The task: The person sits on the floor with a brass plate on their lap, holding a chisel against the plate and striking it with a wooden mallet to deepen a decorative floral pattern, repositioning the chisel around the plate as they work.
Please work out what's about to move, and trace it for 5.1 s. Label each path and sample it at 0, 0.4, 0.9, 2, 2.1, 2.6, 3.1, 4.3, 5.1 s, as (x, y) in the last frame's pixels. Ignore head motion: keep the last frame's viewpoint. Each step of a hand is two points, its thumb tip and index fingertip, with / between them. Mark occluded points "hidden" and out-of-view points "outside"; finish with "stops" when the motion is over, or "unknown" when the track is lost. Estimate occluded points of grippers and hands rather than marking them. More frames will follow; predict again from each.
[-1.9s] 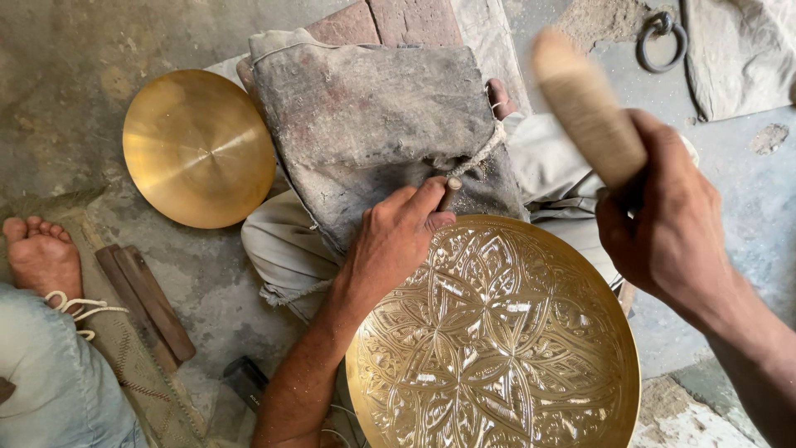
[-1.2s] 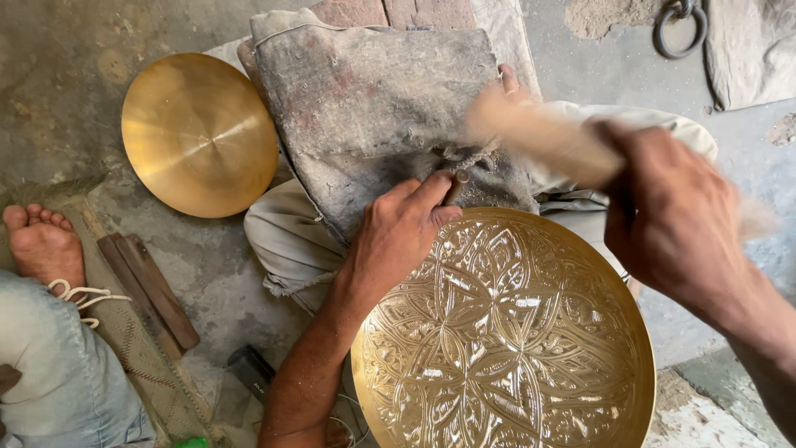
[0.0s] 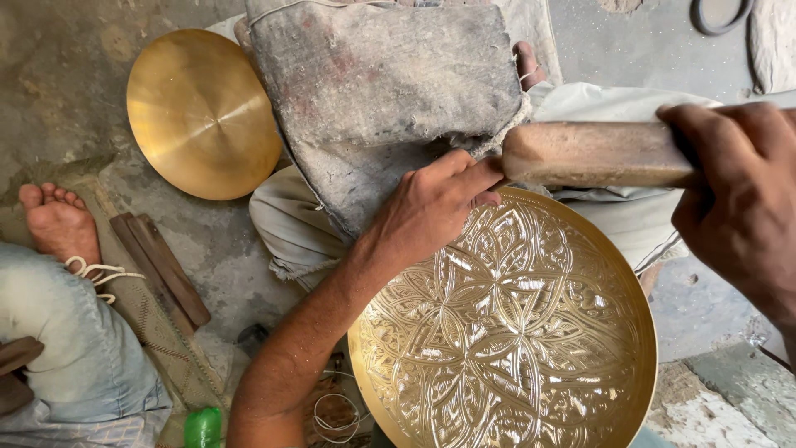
metal chisel: (496, 184) (483, 166) (458, 161) (453, 156) (455, 161) (439, 176) (443, 170) (427, 175) (415, 171)
wooden mallet: (665, 154) (663, 121) (638, 95) (678, 152) (685, 150) (637, 140) (640, 132) (624, 143) (569, 110)
left hand: (494, 194)/(508, 158) (495, 189)/(483, 158) (481, 179)/(451, 173) (464, 179)/(449, 148) (465, 184)/(454, 138) (452, 187)/(444, 148) (448, 189)/(439, 154) (436, 190)/(425, 159) (425, 191)/(411, 162)
right hand: (704, 166)/(692, 103) (687, 145)/(683, 86) (670, 109)/(659, 44) (710, 176)/(703, 106) (705, 176)/(699, 105) (657, 151)/(633, 89) (626, 133)/(614, 100) (624, 138)/(602, 94) (595, 134)/(588, 93)

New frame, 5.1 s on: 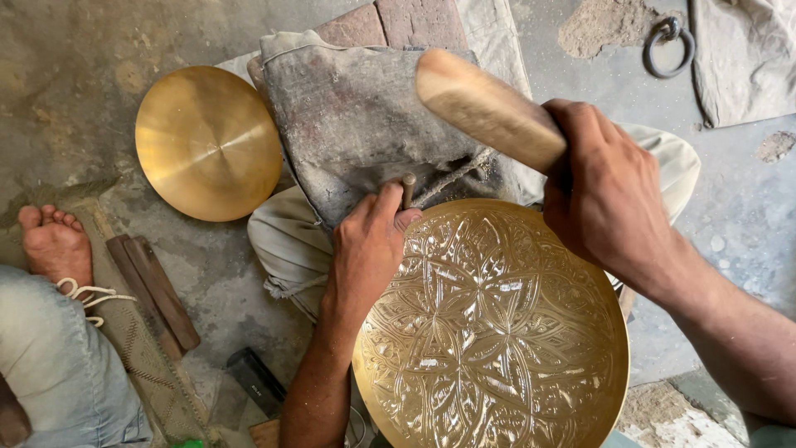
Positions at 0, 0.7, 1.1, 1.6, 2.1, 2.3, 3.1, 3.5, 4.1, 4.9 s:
engraved brass plate: (490, 336) (490, 336) (490, 336) (490, 336) (449, 363) (444, 361) (451, 359) stops
metal chisel: (407, 194) (405, 199) (402, 200) (400, 200) (417, 189) (456, 188) (490, 199) (485, 200) (480, 202) (473, 200)
wooden mallet: (535, 139) (584, 168) (571, 165) (578, 183) (614, 326) (605, 337) (620, 209) (624, 206) (622, 224) (613, 205)
left hand: (416, 211)/(402, 186) (413, 214)/(399, 188) (412, 217)/(397, 189) (410, 214)/(393, 196) (427, 213)/(407, 197) (456, 213)/(454, 190) (480, 222)/(493, 191) (479, 222)/(488, 191) (475, 223)/(476, 191) (465, 220)/(474, 188)
right hand: (557, 159)/(549, 126) (557, 166)/(544, 140) (552, 159)/(543, 125) (555, 188)/(553, 160) (585, 371)/(582, 312) (584, 379)/(578, 327) (605, 243)/(625, 187) (631, 235)/(625, 180) (631, 234)/(623, 178) (618, 232)/(628, 173)

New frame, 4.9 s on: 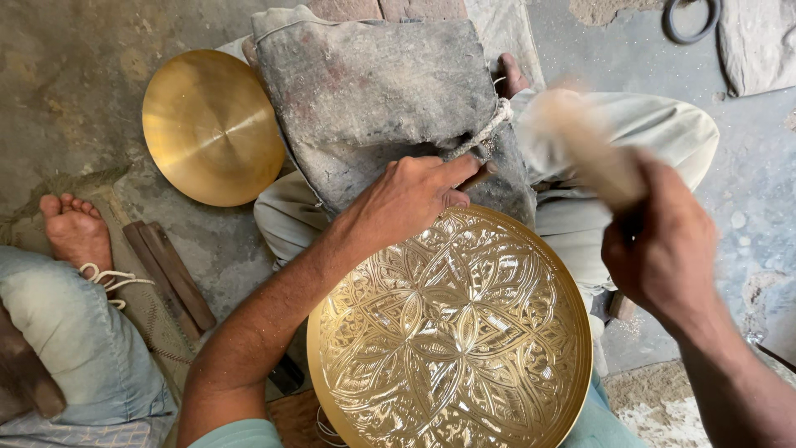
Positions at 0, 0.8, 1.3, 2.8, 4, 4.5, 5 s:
metal chisel: (473, 179) (465, 178) (457, 172) (442, 177) (428, 178) (424, 184) (420, 179)
wooden mallet: (618, 182) (622, 207) (606, 175) (582, 161) (576, 155) (573, 174) (561, 159)
left hand: (465, 201)/(474, 167) (445, 187)/(467, 164) (449, 191)/(447, 171) (432, 193)/(434, 171) (427, 198)/(418, 177) (427, 204)/(414, 179) (422, 203)/(411, 180)
right hand: (622, 210)/(634, 148) (623, 212)/(620, 153) (615, 199)/(612, 144) (593, 186)/(596, 138) (588, 179)/(572, 133) (576, 180)/(566, 135) (574, 174)/(565, 125)

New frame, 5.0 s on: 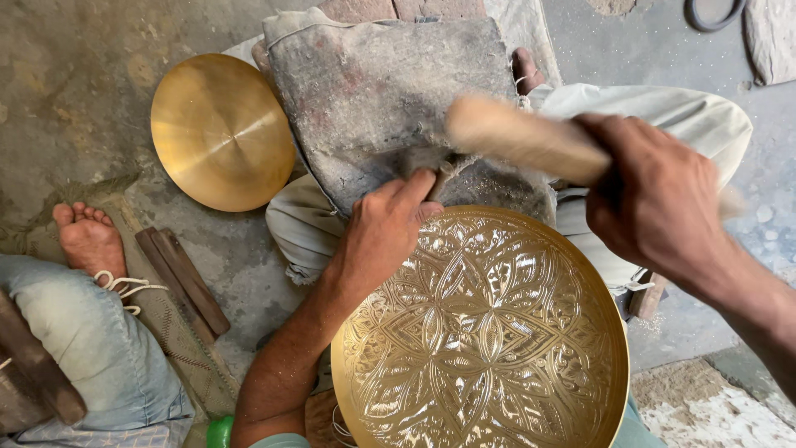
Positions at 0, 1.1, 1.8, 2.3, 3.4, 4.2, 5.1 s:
engraved brass plate: (480, 346) (480, 346) (494, 364) stops
metal chisel: (438, 183) (432, 194) (517, 182) (512, 192) (517, 204) (510, 205) (508, 206)
wooden mallet: (587, 159) (578, 159) (669, 272) (666, 219) (663, 199) (660, 206) (656, 206)
left hand: (441, 208)/(429, 185) (426, 210)/(425, 190) (518, 203)/(521, 173) (512, 219)/(509, 188) (500, 217)/(520, 197) (494, 221)/(510, 196) (496, 226)/(507, 195)
right hand: (601, 175)/(592, 124) (583, 177)/(579, 137) (626, 316)/(609, 272) (630, 262)/(642, 228) (658, 225)/(664, 186) (646, 235)/(662, 185) (650, 229)/(660, 181)

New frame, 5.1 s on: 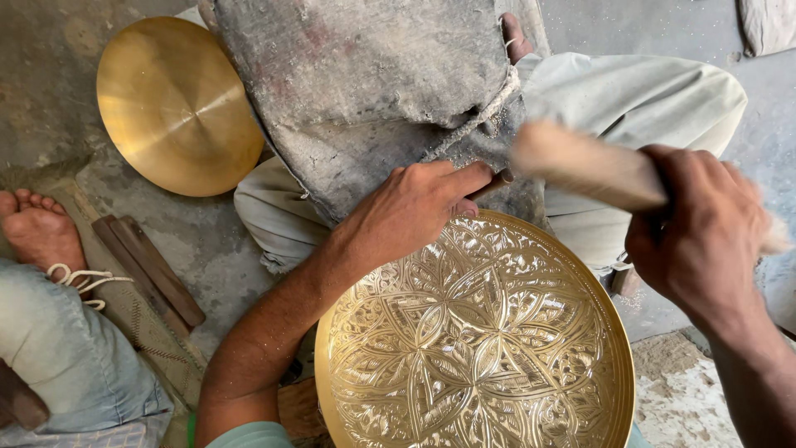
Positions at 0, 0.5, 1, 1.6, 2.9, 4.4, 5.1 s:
metal chisel: (490, 185) (489, 183) (477, 183) (480, 179) (476, 180) (463, 184) (449, 190)
wooden mallet: (644, 184) (669, 151) (631, 193) (629, 172) (642, 139) (602, 169) (595, 174)
left hand: (477, 207)/(489, 173) (473, 204)/(485, 175) (469, 204)/(476, 173) (464, 197)/(474, 172) (462, 201)/(471, 173) (444, 201)/(454, 177) (436, 207)/(445, 182)
right hand: (637, 209)/(649, 157) (630, 208)/(639, 157) (624, 214)/(638, 159) (628, 206)/(640, 156) (611, 192)/(621, 137) (613, 197)/(615, 143) (602, 201)/(602, 146)

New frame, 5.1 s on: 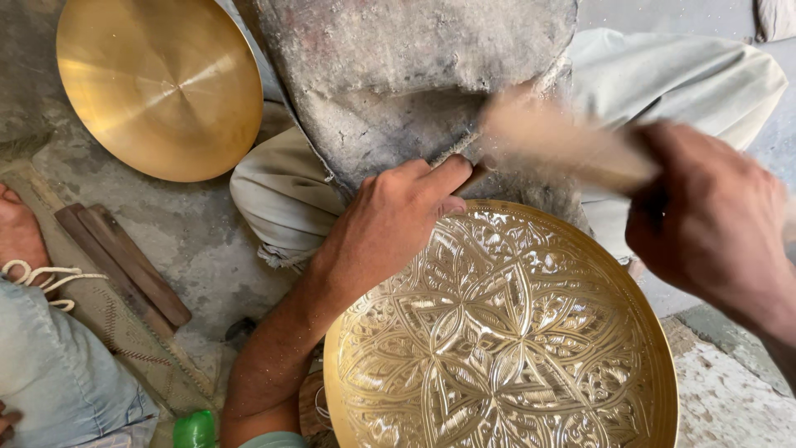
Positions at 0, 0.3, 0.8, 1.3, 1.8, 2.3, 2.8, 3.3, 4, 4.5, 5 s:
metal chisel: (471, 178) (471, 177) (467, 181) (363, 233) (515, 158) (500, 161) (500, 176) (509, 173) (501, 174) (495, 175) (488, 177)
wooden mallet: (628, 164) (656, 139) (633, 172) (673, 213) (676, 274) (714, 164) (667, 183) (663, 175) (674, 176) (694, 154) (663, 181)
left hand: (455, 196)/(468, 168) (458, 197)/(464, 170) (458, 205)/(453, 173) (392, 249)/(381, 240) (504, 198)/(512, 154) (495, 195)/(502, 153) (494, 195)/(500, 165) (497, 201)/(502, 168) (477, 190)/(508, 160) (467, 190)/(498, 160) (480, 197)/(487, 163)
right hand: (634, 194)/(638, 134) (642, 192)/(642, 135) (643, 194)/(637, 144) (616, 295)/(594, 232) (636, 337)/(628, 304) (663, 235)/(695, 168) (677, 205)/(691, 134) (665, 205)/(685, 137) (692, 205)/(717, 127) (689, 198)/(714, 120) (682, 202)/(705, 126)

